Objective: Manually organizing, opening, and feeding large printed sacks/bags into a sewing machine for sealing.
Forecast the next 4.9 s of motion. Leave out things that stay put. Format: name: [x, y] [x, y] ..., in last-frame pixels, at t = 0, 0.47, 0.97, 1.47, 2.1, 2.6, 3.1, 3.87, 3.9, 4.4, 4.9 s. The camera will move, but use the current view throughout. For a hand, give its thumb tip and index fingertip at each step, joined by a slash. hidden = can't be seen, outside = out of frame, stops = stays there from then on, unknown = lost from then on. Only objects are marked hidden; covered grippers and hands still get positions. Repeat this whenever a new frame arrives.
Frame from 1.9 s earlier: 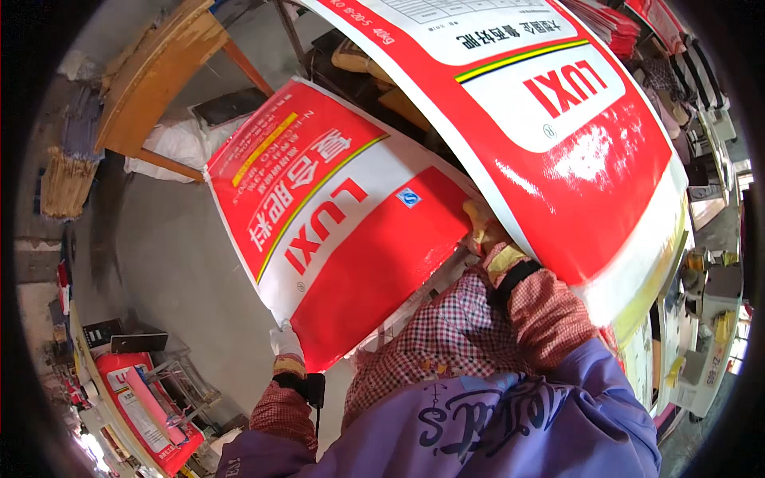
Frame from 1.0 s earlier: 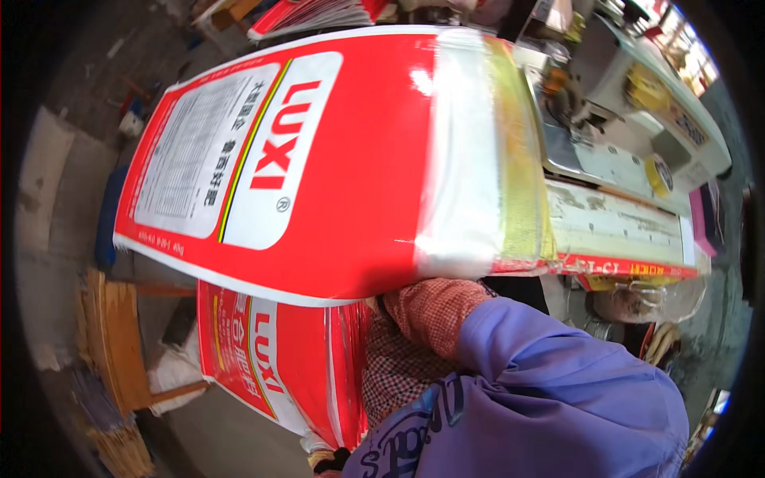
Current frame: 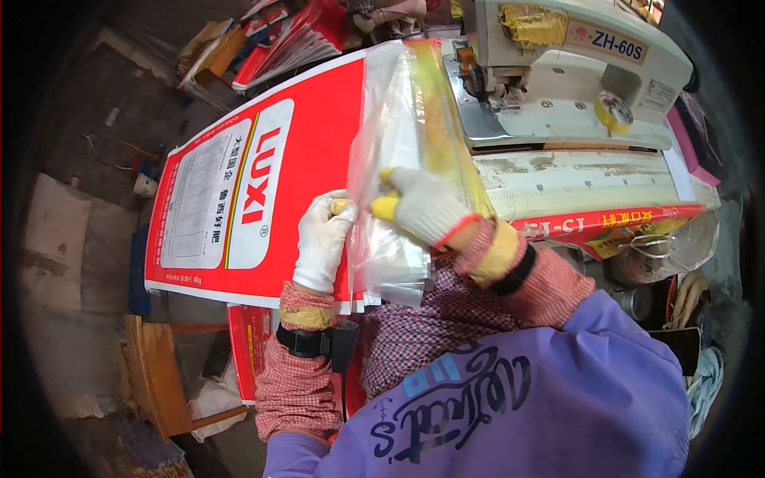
red and white LUXI sack: [263, 191] [259, 208] [255, 208] [278, 231] [264, 230] [304, 229] [298, 236] [365, 256] [365, 257] [362, 261] [345, 185]
left hand: [353, 202]/[348, 196] [232, 178]/[240, 183] [299, 315]/[298, 312] [340, 108]/[351, 69] [312, 43]/[312, 38] outside outside [436, 77]/[438, 77] [433, 74]/[436, 76] [439, 107]/[443, 104] outside/[407, 0]
right hand: [382, 185]/[384, 176] [377, 223]/[390, 212] [321, 184]/[314, 183] [308, 158]/[314, 141] [306, 265]/[309, 262] [439, 233]/[432, 218] [429, 210]/[427, 197] [530, 276]/[521, 257] [530, 273]/[521, 253] [535, 296]/[534, 286] [444, 136]/[451, 127]

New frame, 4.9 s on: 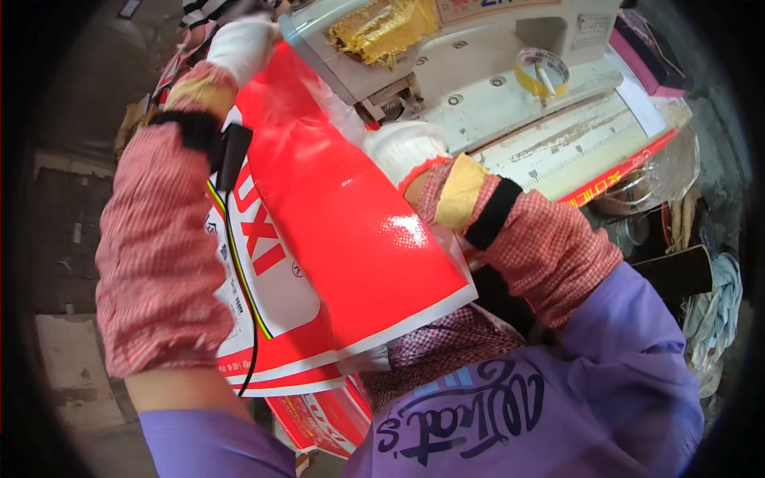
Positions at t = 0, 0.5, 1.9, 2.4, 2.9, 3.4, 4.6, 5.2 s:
red and white LUXI sack: [299, 239] [311, 175] [274, 168] [279, 251] [264, 233] [264, 189] [175, 197] [209, 328]
left hand: [268, 36]/[275, 32] [466, 340]/[445, 307] [264, 326]/[258, 316] [349, 252]/[305, 187] [481, 363]/[482, 343] [379, 355]/[385, 350] [129, 359]/[113, 346] [233, 383]/[240, 365]
right hand: [369, 169]/[376, 153] [394, 152]/[391, 145] [388, 185]/[391, 184] [358, 251]/[359, 248] [406, 202]/[402, 206] [430, 199]/[432, 196] [295, 205]/[301, 203] [296, 298]/[298, 302]

